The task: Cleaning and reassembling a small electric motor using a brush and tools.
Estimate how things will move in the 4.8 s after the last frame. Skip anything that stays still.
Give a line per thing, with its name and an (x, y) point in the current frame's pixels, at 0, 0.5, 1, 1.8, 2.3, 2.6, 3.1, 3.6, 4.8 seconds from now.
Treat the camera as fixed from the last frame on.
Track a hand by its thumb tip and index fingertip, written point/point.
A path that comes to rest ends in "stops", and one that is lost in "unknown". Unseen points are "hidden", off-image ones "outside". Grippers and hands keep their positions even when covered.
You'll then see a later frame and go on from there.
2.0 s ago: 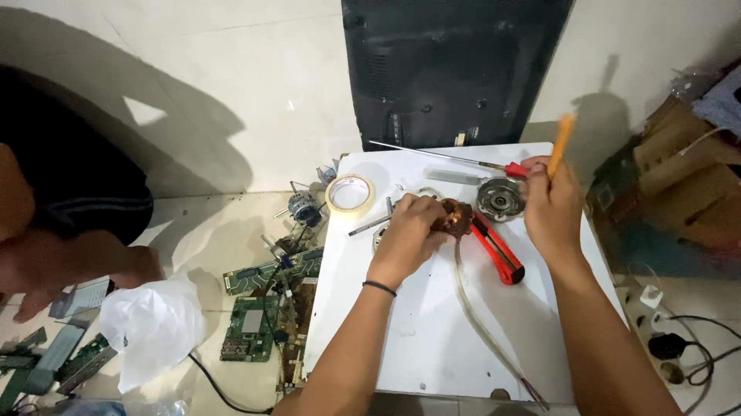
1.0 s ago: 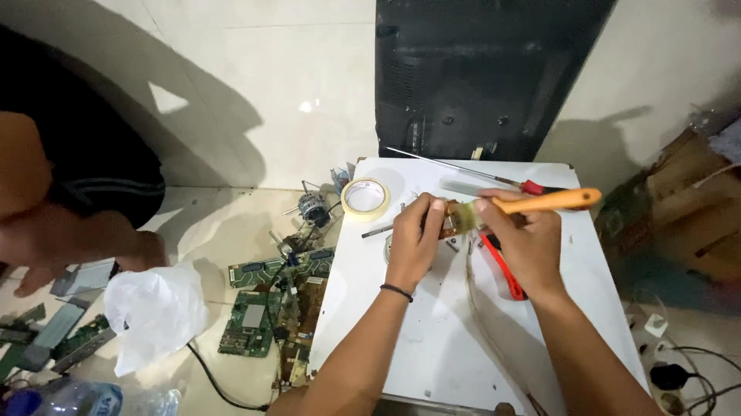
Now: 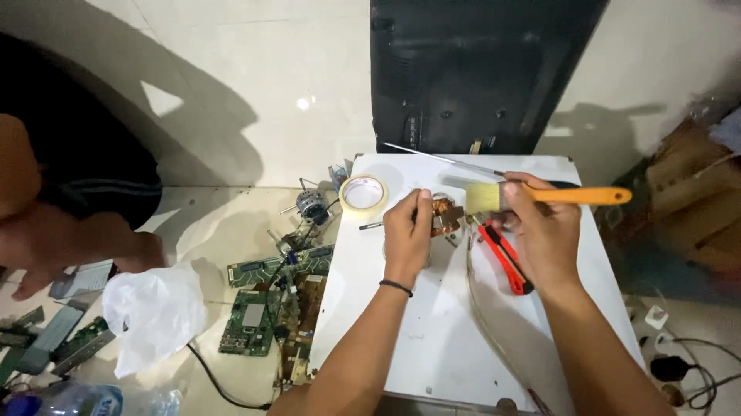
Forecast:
orange-handled paintbrush: (546, 196) (545, 191) (533, 193) (479, 200) (519, 205) (511, 220) (525, 203) (515, 219) (485, 206)
copper-wound motor stator with cable: (443, 216) (445, 213) (428, 208) (450, 211) (429, 206) (433, 203) (438, 209) (437, 205) (443, 212)
left hand: (424, 189)/(425, 211) (428, 190)/(430, 209) (400, 179)/(416, 199) (433, 190)/(446, 202) (409, 187)/(416, 204) (420, 190)/(424, 203) (423, 191)/(430, 203) (421, 192)/(426, 206) (428, 189)/(442, 194)
right hand: (501, 189)/(498, 180) (499, 197)/(499, 185) (521, 180)/(505, 191) (453, 234)/(460, 196) (496, 197)/(472, 194) (471, 214)/(462, 199) (482, 199)/(473, 190) (480, 212)/(463, 208) (444, 246)/(446, 197)

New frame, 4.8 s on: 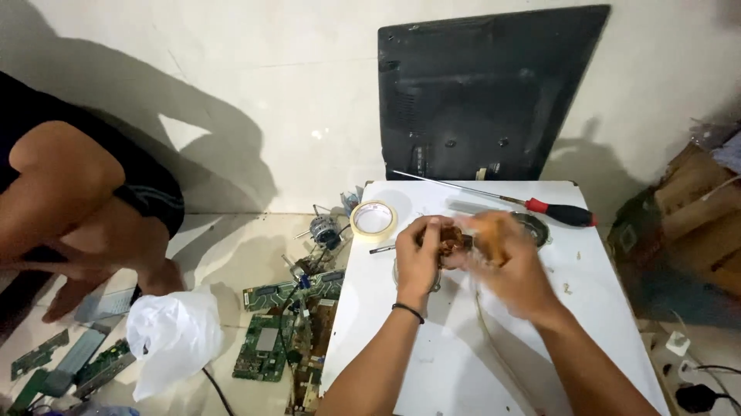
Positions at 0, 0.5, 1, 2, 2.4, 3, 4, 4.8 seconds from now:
orange-handled paintbrush: (489, 237) (507, 237) (515, 245) (499, 225) (497, 224) (466, 272) (514, 247) (517, 236)
copper-wound motor stator with cable: (449, 243) (429, 245) (431, 243) (428, 248) (430, 246) (427, 244) (419, 242) (431, 244)
left hand: (434, 220)/(449, 225) (409, 225)/(432, 224) (405, 224)/(429, 222) (402, 232)/(427, 222) (408, 236)/(429, 225) (401, 235)/(425, 227) (395, 229)/(421, 217) (408, 226)/(431, 220)
right hand: (451, 276)/(451, 229) (469, 243)/(461, 229) (487, 231)/(487, 214) (457, 250)/(457, 249) (460, 250)/(456, 252) (451, 276)/(454, 252) (483, 242)/(477, 227) (486, 237)/(479, 227)

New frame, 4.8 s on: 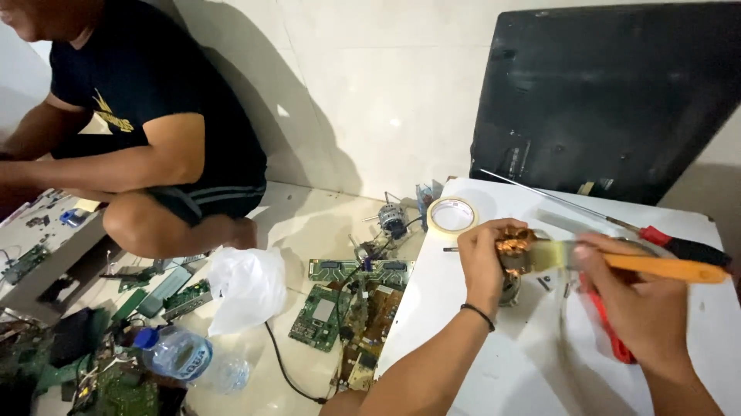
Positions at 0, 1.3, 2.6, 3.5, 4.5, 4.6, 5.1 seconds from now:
orange-handled paintbrush: (625, 262) (637, 263) (604, 253) (601, 254) (691, 261) (707, 254) (636, 261)
copper-wound motor stator with cable: (515, 251) (516, 250) (516, 253) (525, 259) (542, 250) (541, 244) (531, 236)
left hand: (492, 226)/(520, 225) (498, 226)/(524, 228) (490, 230)/(524, 225) (505, 227)/(532, 235) (522, 225)/(527, 227) (521, 222)/(523, 222) (526, 228)/(515, 219)
right hand: (585, 256)/(576, 242) (611, 259)/(595, 252) (554, 260)/(548, 259) (556, 269)/(557, 248) (645, 244)/(610, 246) (709, 238)/(641, 229) (606, 244)/(577, 238)

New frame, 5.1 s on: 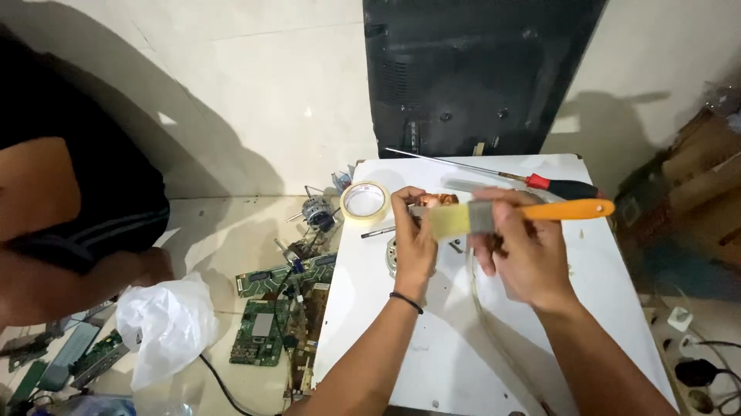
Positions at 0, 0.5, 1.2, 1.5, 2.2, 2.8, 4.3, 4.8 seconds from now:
orange-handled paintbrush: (521, 214) (558, 191) (492, 185) (512, 179) (506, 188) (451, 208) (462, 228) (468, 207)
copper-wound motor stator with cable: (438, 208) (436, 220) (432, 227) (432, 229) (432, 233) (437, 224) (409, 212) (409, 209)
left hand: (431, 201)/(422, 194) (414, 205)/(408, 192) (408, 204)/(408, 196) (409, 203)/(411, 194) (404, 208)/(416, 187) (394, 204)/(433, 189) (375, 199)/(401, 188) (385, 197)/(402, 185)
right hand: (494, 204)/(473, 202) (518, 184)/(510, 178) (471, 179)/(460, 181) (477, 195)/(464, 203) (496, 184)/(482, 201) (451, 217)/(462, 199) (434, 231)/(432, 217) (457, 201)/(446, 192)

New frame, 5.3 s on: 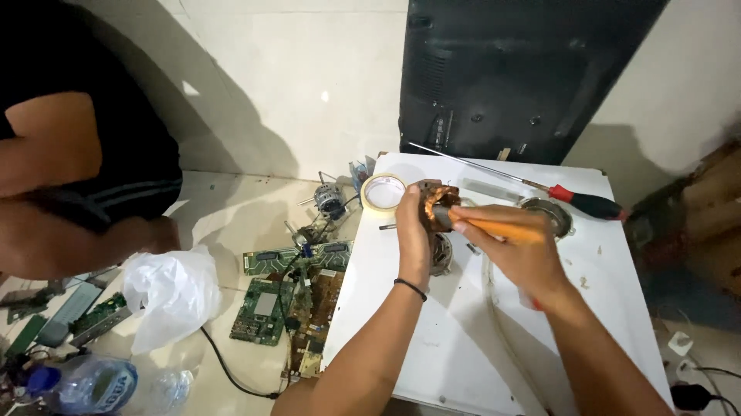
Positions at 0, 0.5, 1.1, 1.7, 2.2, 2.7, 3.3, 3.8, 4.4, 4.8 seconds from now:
orange-handled paintbrush: (486, 225) (491, 228) (510, 213) (547, 192) (536, 199) (538, 197) (535, 204) (557, 206) (551, 213) (494, 216)
copper-wound motor stator with cable: (439, 206) (445, 208) (448, 208) (448, 210) (451, 220) (457, 214) (461, 222) (471, 224) (484, 221) (490, 225)
left hand: (413, 186)/(438, 186) (414, 184)/(443, 185) (418, 187)/(441, 185) (419, 188)/(438, 184) (434, 193)/(454, 193) (435, 197)/(444, 187) (438, 206)/(448, 191) (448, 208)/(455, 192) (456, 198)/(467, 182) (448, 196)/(465, 174)
right hand: (465, 224)/(464, 202) (464, 234)/(461, 218) (489, 211)/(484, 195) (536, 183)/(527, 177) (528, 195)/(515, 187) (521, 194)/(519, 184) (524, 199)/(518, 190) (539, 201)/(534, 190) (523, 213)/(526, 199) (470, 254)/(491, 196)

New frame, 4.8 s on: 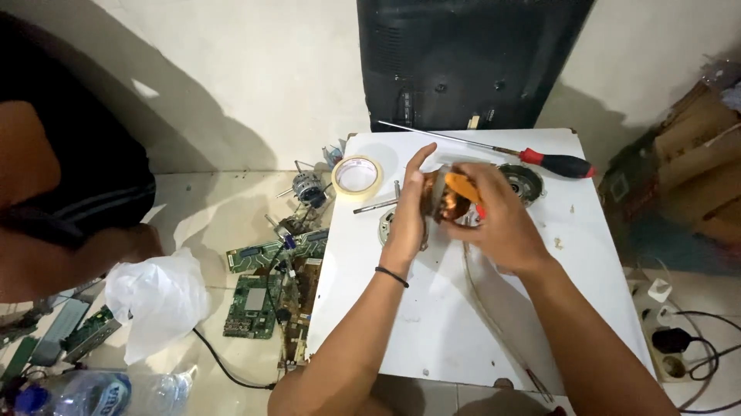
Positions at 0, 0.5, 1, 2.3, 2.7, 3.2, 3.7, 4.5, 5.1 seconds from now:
orange-handled paintbrush: (463, 187) (470, 188) (465, 199) (482, 195) (482, 200) (513, 179) (497, 184) (428, 236) (455, 224)
copper-wound motor stator with cable: (445, 196) (468, 204) (468, 212) (447, 217) stops
round metal motor end cap: (399, 230) (399, 230) (421, 230) (407, 230) (403, 234) (377, 214) (372, 217) (381, 215) (388, 218)
motor rotor with steel shaft: (376, 206) (422, 196) (407, 188) stops
left hand: (414, 172)/(432, 148) (423, 189)/(412, 171) (430, 249)/(410, 202) (428, 256)/(399, 188) (426, 247)/(394, 184) (381, 209)/(371, 187) (356, 197)/(385, 191) (357, 201)/(383, 194) (365, 202)/(390, 196)
right hand: (444, 228)/(458, 167) (462, 224)/(492, 180) (457, 228)/(476, 183) (463, 196)/(456, 197) (458, 201)/(450, 195) (504, 166)/(488, 175) (484, 175)/(468, 173) (408, 242)/(406, 217) (424, 233)/(418, 221)

